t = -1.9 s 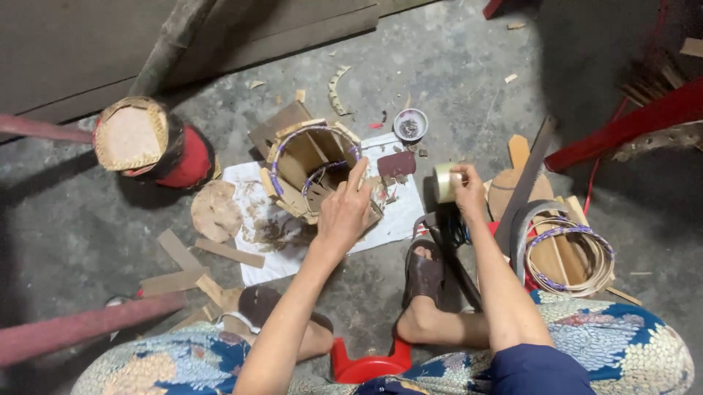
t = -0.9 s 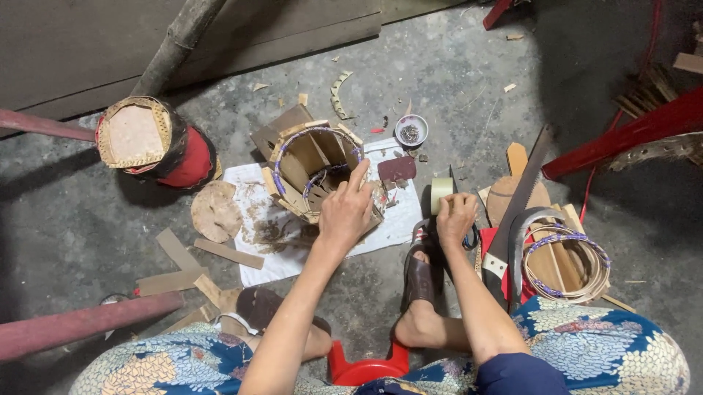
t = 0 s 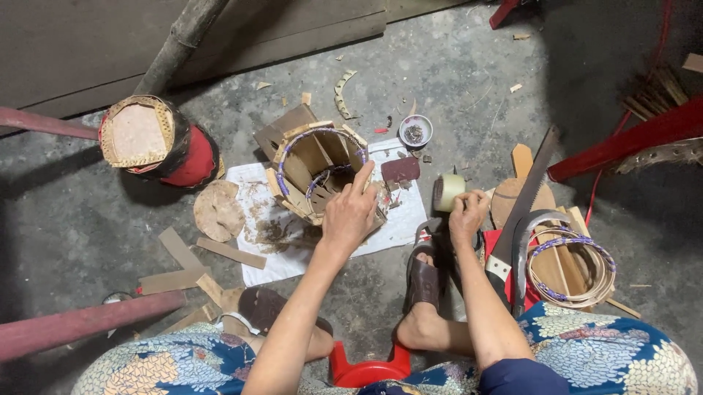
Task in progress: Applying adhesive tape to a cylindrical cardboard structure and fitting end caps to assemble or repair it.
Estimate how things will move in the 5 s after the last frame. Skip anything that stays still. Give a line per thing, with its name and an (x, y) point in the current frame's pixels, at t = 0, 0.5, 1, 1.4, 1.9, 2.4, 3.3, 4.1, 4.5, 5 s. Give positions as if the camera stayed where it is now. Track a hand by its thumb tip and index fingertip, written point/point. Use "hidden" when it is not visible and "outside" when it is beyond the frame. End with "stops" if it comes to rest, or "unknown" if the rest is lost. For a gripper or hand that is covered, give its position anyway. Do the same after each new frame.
left hand: (374, 203)/(373, 194) (372, 203)/(373, 194) (376, 203)/(375, 194) (371, 205)/(376, 191) (371, 207)/(375, 192) (372, 208)/(374, 199) (369, 209)/(382, 169) (364, 203)/(381, 166) (237, 203)/(241, 178) (279, 195)/(283, 180)
right hand: (459, 198)/(463, 199) (468, 202)/(469, 206) (469, 219)/(493, 210) (375, 206)/(381, 178) (376, 199)/(380, 198) (379, 203)/(381, 209) (380, 195)/(383, 195) (395, 151)/(381, 150) (389, 146)/(368, 127) (371, 155)/(350, 137)

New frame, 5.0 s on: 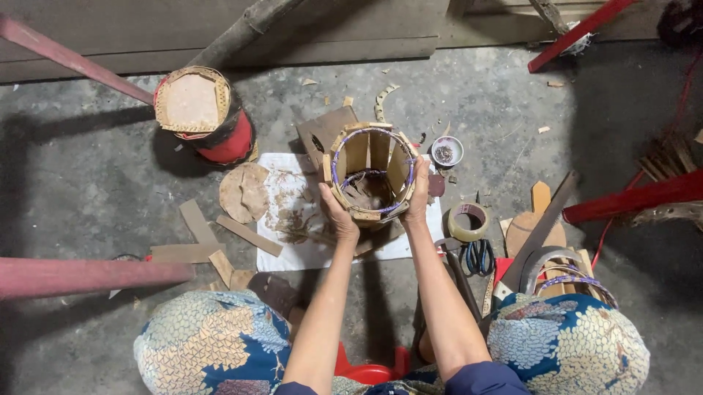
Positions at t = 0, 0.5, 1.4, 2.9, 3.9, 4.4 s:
left hand: (323, 184)/(326, 171) (345, 206)/(312, 175) (389, 228)/(353, 210) (306, 160)/(327, 135) (314, 197)/(317, 182) (306, 148)/(330, 135)
right hand: (426, 160)/(405, 141) (439, 165)/(423, 143) (437, 170)/(416, 153) (438, 172)/(435, 147) (434, 145)/(402, 129) (431, 165)/(418, 139)

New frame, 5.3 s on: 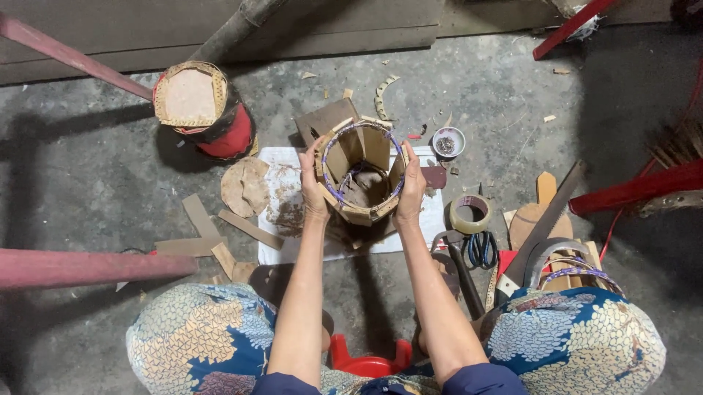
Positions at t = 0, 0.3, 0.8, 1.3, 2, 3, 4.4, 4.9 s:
wooden slat cylinder with purple hoops: (361, 172) (365, 170) (372, 170) (374, 172) (389, 177) (367, 191) stops
left hand: (300, 150)/(323, 133) (314, 146)/(333, 132) (338, 151)/(338, 136) (319, 158)/(336, 149) (336, 176)/(339, 161) (352, 187)/(323, 177) (371, 145)/(367, 143) (372, 137)/(358, 112)
right hand: (418, 158)/(407, 139) (420, 158)/(407, 141) (404, 137)/(419, 106) (441, 143)/(435, 125) (425, 146)/(402, 142) (409, 153)/(392, 167) (401, 211)/(397, 195) (404, 208)/(407, 192)

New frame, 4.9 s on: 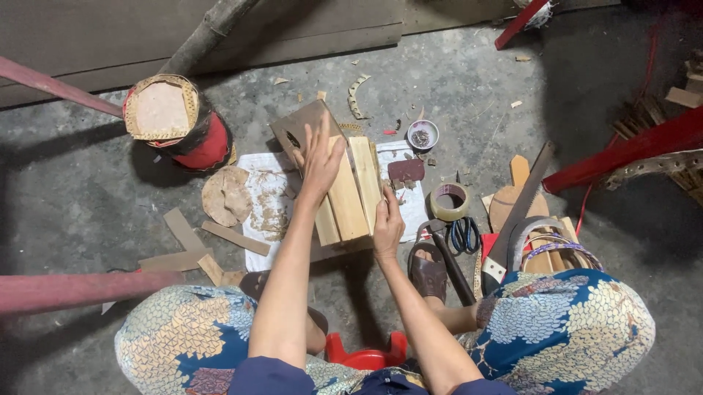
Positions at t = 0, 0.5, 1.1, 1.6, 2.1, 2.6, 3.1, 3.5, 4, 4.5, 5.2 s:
long-handled sickle: (517, 239) (517, 239) (517, 239) (517, 239) (517, 239) (517, 239) (517, 239) (517, 239) (517, 239) (517, 239) (534, 285)
left hand: (344, 134)/(329, 112) (326, 197)/(299, 192) (320, 204)/(308, 207) (357, 200)/(301, 183) (352, 205)/(297, 192) (348, 207)/(295, 196) (343, 208)/(295, 201) (350, 210)/(299, 203) (348, 211)/(298, 203) (344, 212)/(298, 202) (337, 212)/(295, 201)
right hand: (383, 201)/(385, 185) (383, 195)/(388, 184) (370, 184)/(379, 167) (375, 182)/(380, 169) (377, 184)/(377, 177) (404, 173)/(405, 165) (402, 177)/(394, 171) (392, 184)/(378, 179) (390, 118)/(386, 110) (511, 167)/(504, 149) (497, 312)/(495, 305)

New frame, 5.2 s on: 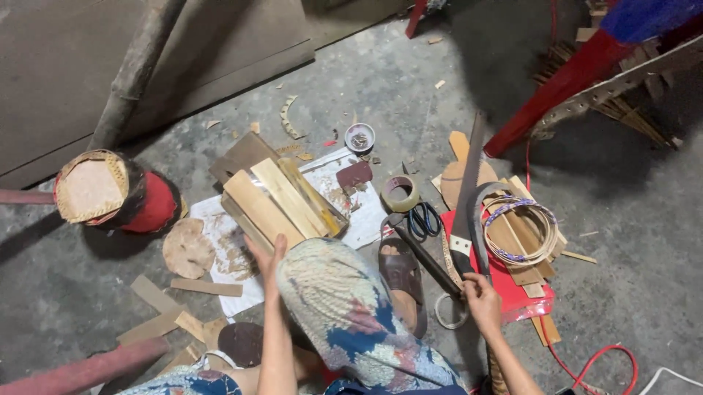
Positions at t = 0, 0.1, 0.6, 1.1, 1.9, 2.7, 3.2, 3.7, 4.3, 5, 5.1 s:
roll of clear tape: (400, 193) (400, 193) (400, 193) (417, 187) (428, 173) stops
long-handled sickle: (480, 250) (481, 251) (458, 214) stops
left hand: (281, 235)/(243, 235) (281, 235)/(241, 236) (283, 232)/(243, 236) (279, 232)/(242, 236) (278, 231)/(237, 235) (302, 235)/(251, 227) (283, 221)/(247, 222) (282, 229)/(242, 231) (273, 236)/(242, 228) (265, 234)/(233, 231) (270, 234)/(234, 232)
right hand: (467, 284)/(464, 277) (479, 282)/(477, 278) (421, 213)/(427, 212) (424, 192)/(432, 186) (435, 182)/(448, 175) (341, 196)/(346, 172) (335, 206)/(330, 185) (331, 224)/(322, 198) (474, 344)/(467, 337) (510, 295)/(517, 300) (513, 299)/(522, 301)

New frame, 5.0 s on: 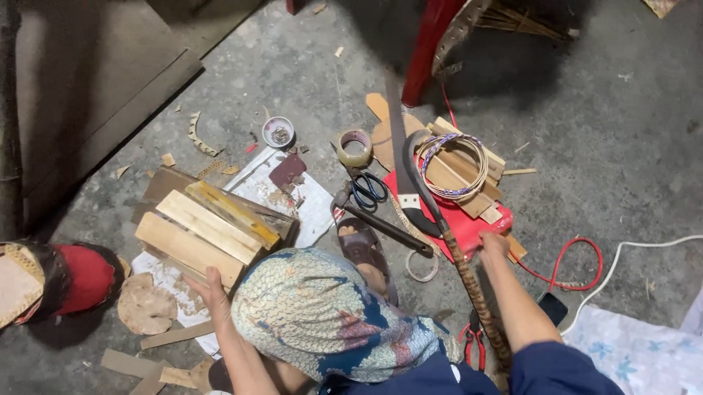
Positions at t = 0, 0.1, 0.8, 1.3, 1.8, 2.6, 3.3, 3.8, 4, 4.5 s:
wooden slat cylinder with purple hoops: (209, 233) (205, 236) (202, 241) (212, 237) (199, 227) (210, 233) (199, 224) (196, 232) (192, 235) (215, 230)
red plastic sheet: (459, 223) (457, 220) (474, 234) (377, 193) stops
left hand: (210, 265)/(179, 274) (212, 265)/(177, 276) (204, 269)/(178, 278) (212, 260)/(182, 271) (231, 253)/(169, 254) (201, 284)/(183, 276) (164, 244)/(154, 238) (96, 264)/(123, 234) (91, 221)/(134, 192) (144, 204)/(184, 200)
right hand: (474, 229)/(482, 231) (478, 232)/(486, 231) (494, 217)/(522, 211) (236, 194)/(253, 198) (201, 167)/(213, 184) (215, 175)/(202, 172) (211, 182)/(201, 166) (203, 193)/(192, 175) (199, 196)/(190, 178) (205, 190)/(194, 174)

